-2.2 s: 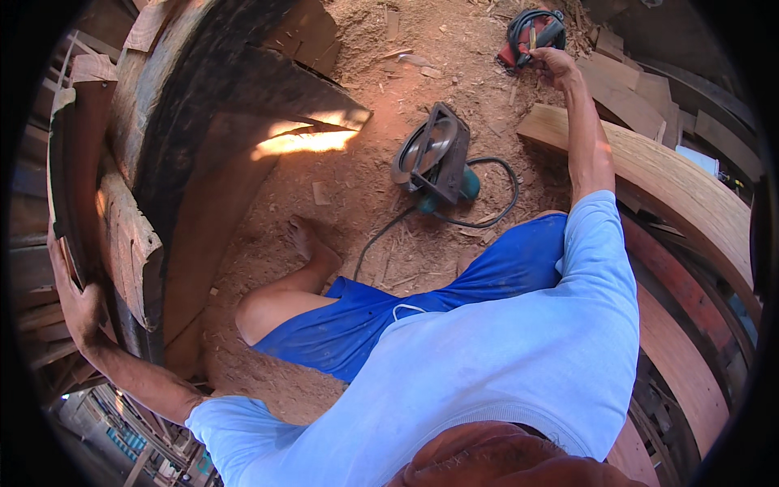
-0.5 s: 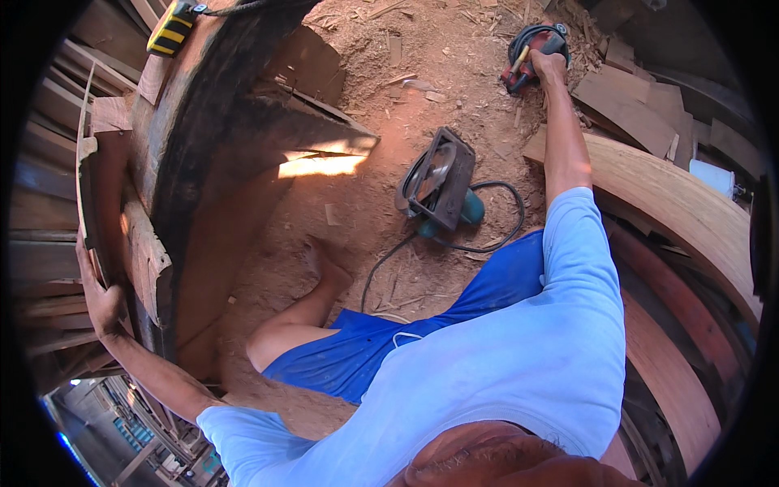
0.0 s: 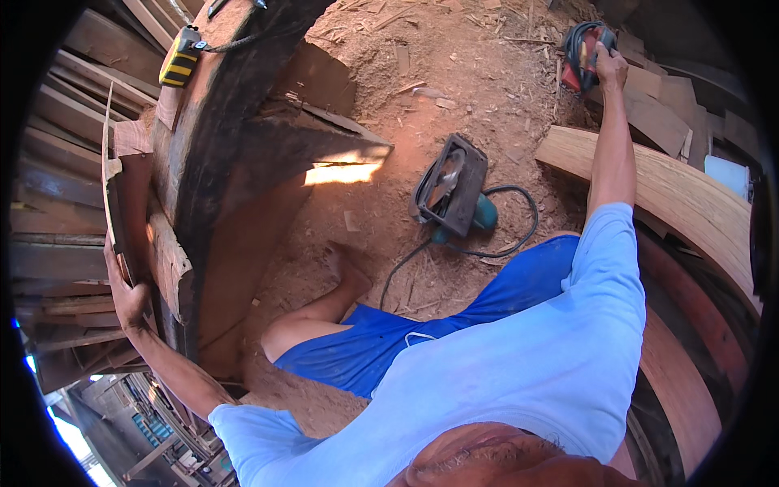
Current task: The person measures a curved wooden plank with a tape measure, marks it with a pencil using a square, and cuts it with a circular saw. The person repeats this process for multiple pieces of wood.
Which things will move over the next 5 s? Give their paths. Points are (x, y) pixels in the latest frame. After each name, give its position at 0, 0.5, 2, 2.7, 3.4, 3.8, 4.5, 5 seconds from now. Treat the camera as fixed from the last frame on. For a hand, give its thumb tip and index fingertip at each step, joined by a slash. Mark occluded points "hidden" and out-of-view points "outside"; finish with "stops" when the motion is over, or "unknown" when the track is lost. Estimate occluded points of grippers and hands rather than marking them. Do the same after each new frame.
red and black power tool with coiled cord: (587, 55) (589, 58) (592, 57) (615, 57) (581, 47) stops
short wide wooden board: (111, 177) (111, 177) (111, 177) (111, 177) (111, 177) (111, 177) (111, 177) (148, 126)
small reddish wood offcut: (168, 106) (168, 106) (168, 106) (168, 106) (168, 106) (123, 96) hidden (34, 278)
yellow tape measure: (180, 58) (180, 58) (180, 58) hidden hidden hidden (115, 91) (174, 63)
left hand: (139, 282)/(115, 228) (138, 284)/(115, 235) (133, 281)/(109, 250) (142, 277)/(114, 232) (175, 284)/(127, 221) (188, 281)/(138, 217) unknown
right hand: (594, 46)/(600, 49) (586, 69)/(585, 77) (593, 66)/(595, 69) (611, 48)/(606, 47) (193, 118)/(202, 76) (134, 95)/(146, 78) (56, 187)/(69, 153) (184, 198)/(190, 151)

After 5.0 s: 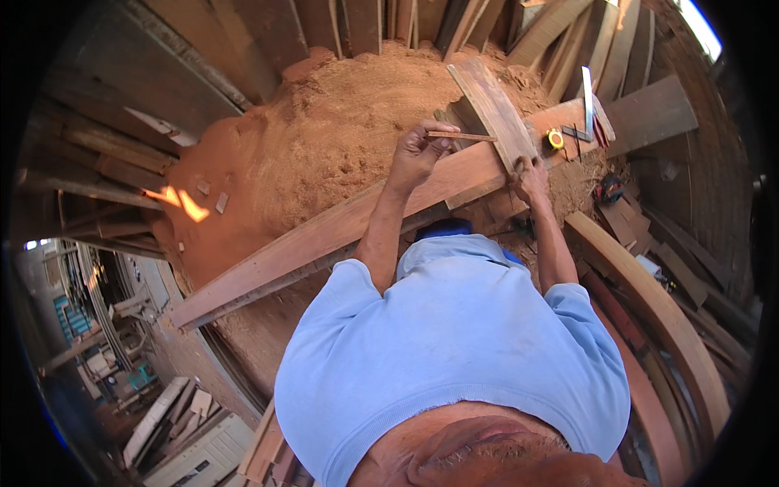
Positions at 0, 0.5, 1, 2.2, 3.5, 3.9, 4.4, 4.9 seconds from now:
short wide wooden board: (495, 116) (499, 115) (498, 117) (328, 132) stops
small reddish wood offcut: (463, 135) (345, 189) hidden hidden hidden hidden hidden hidden
metal try square: (588, 112) (588, 112) (588, 112) (588, 112) (576, 129) (522, 146) (517, 143) (562, 144)
dark pencil: (577, 142) (577, 142) (577, 142) (588, 151) (597, 166) (536, 177) (533, 177) (567, 180)
left hand: (444, 140)/(445, 134) (336, 194)/(337, 193) (268, 194)/(259, 193) (466, 153)/(445, 123) (508, 139)/(494, 139) (505, 135)/(492, 135) (510, 139)/(497, 135) (510, 117)/(505, 114)
right hand: (509, 175)/(517, 158) (528, 165)/(537, 160) (523, 164)/(527, 165) (578, 149)/(585, 153) (584, 161)/(584, 157) (522, 173)/(521, 171) (519, 174)/(518, 171) (554, 171)/(552, 171)

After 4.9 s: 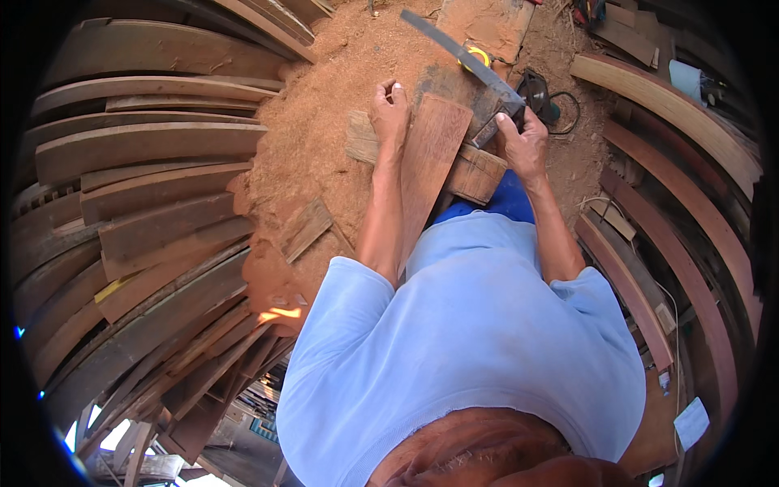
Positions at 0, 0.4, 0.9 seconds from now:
metal try square: (481, 71) (456, 93) (464, 102)
dark pencil: (522, 118) (458, 159) (472, 157)
left hand: (404, 85)/(399, 81) (424, 127)/(426, 115) (421, 100)/(422, 100)
right hand: (499, 114)/(500, 109) (446, 163)/(446, 149) (467, 167)/(469, 158)

